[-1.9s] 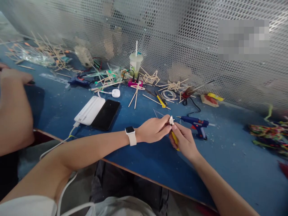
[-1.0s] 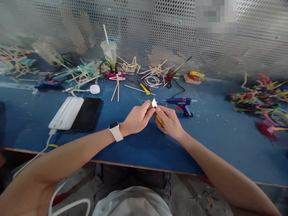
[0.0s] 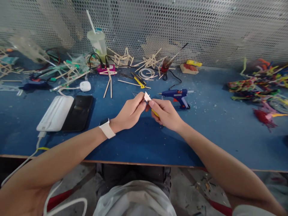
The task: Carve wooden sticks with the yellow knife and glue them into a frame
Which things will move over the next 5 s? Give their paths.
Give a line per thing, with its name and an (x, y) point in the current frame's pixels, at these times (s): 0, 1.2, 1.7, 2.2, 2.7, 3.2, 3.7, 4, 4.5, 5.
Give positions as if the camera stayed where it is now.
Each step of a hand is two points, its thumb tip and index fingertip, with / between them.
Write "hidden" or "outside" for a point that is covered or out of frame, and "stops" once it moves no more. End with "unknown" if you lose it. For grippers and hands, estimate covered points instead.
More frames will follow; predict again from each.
short wooden stick: hidden (145, 95) hidden hidden hidden hidden hidden hidden hidden (146, 102)
left hand: (146, 101)/(143, 107) (148, 97)/(144, 105) (147, 100)/(144, 107) (150, 100)/(144, 108) (150, 99)/(143, 107) (148, 98)/(146, 104) (151, 101)/(145, 106) (153, 100)/(143, 108) (151, 103)/(145, 107) (152, 104)/(147, 108)

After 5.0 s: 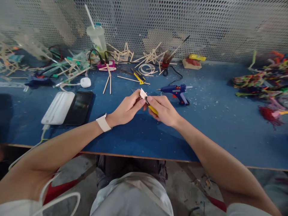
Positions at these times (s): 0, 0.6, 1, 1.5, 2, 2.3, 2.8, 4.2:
yellow utility knife: (152, 107) (151, 107) (149, 107) (150, 109) (151, 108) (151, 107) (150, 108) (160, 98)
left hand: (148, 99)/(144, 104) (149, 98)/(143, 105) (148, 98)/(142, 104) (147, 100)/(142, 105) (148, 98)/(143, 106) (146, 96)/(142, 106) (145, 96)/(140, 103) (146, 99)/(149, 98)
right hand: (147, 94)/(147, 111) (147, 93)/(146, 109) (146, 96)/(145, 111) (145, 97)/(145, 112) (148, 94)/(145, 110) (150, 92)/(146, 108) (146, 95)/(145, 110) (146, 95)/(151, 97)

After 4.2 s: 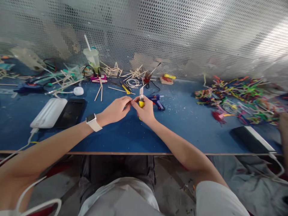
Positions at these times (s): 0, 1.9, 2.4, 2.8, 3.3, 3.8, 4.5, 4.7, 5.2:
yellow utility knife: (141, 103) (138, 103) (138, 104) (139, 103) (143, 104) (140, 104) (136, 112) stops
short wooden stick: hidden (129, 109) (129, 110) (130, 108) (132, 103) (130, 101) (126, 103) stops
right hand: (130, 100)/(134, 102) (130, 104)/(132, 105) (130, 104)/(132, 105) (131, 102)/(133, 103) (134, 101)/(137, 102) (130, 102)/(134, 104) (129, 101)/(131, 111) stops

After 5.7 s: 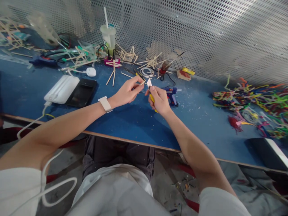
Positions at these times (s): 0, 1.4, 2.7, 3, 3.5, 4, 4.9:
yellow utility knife: (152, 97) (149, 99) (157, 93) (155, 94) stops
short wooden stick: (141, 84) (144, 88) (142, 92) (139, 93) stops
left hand: (149, 85)/(142, 88) (149, 86)/(140, 96) (140, 98)/(147, 91) (119, 96)/(125, 85) (82, 95)/(92, 75) (80, 95)/(91, 76) (98, 76)/(101, 71)
right hand: (152, 83)/(148, 96) (148, 84)/(144, 98) (144, 87)/(147, 92) (143, 89)/(146, 93) (141, 90)/(145, 94) stops

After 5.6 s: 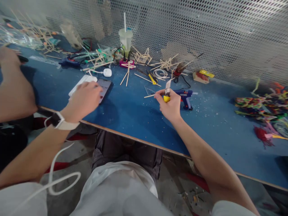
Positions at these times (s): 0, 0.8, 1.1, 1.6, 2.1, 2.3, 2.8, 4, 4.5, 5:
yellow utility knife: (167, 98) (166, 98) (166, 98) (166, 98) (167, 99) (167, 98) (166, 98) (159, 101) stops
short wooden stick: (150, 96) (149, 96) (149, 97) (149, 96) (150, 97) (150, 97) (150, 97) (153, 93) (155, 92) (155, 92)
white power bank: (83, 85) (71, 83) (69, 81) (70, 82) (73, 81) (79, 83) (81, 85) (93, 86) stops
left hand: (100, 94)/(102, 92) (63, 88)/(63, 78) (61, 89)/(59, 79) (66, 94)/(64, 79) (67, 95)/(67, 88) (70, 96)/(72, 91) (71, 97)/(73, 93) (156, 94)/(151, 98) (161, 94)/(153, 98) (161, 91)/(153, 98)
right hand: (154, 93)/(156, 95) (154, 94)/(155, 95) (154, 94)/(155, 96) (154, 94)/(156, 96) (155, 93)/(157, 96) (154, 93)/(158, 96) (154, 94)/(157, 96) (158, 92)/(156, 105) (159, 90)/(156, 104) (161, 88)/(156, 103)

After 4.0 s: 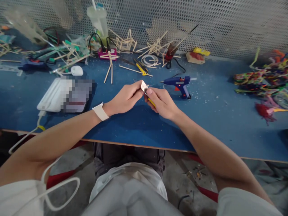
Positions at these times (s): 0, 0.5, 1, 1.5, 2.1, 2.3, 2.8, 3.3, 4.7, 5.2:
left hand: (145, 89)/(141, 95) (151, 90)/(143, 95) (151, 86)/(143, 94) (151, 87)/(142, 93) (151, 92)/(144, 100) (152, 95)/(143, 98) (152, 96)/(144, 98) (151, 88)/(144, 95) (148, 86)/(142, 93) (151, 91)/(144, 93)
right hand: (147, 88)/(148, 102) (148, 86)/(148, 102) (150, 82)/(147, 100) (151, 82)/(147, 100) (149, 88)/(149, 103) (150, 88)/(150, 104) (148, 90)/(151, 104) (150, 83)/(148, 100) stops

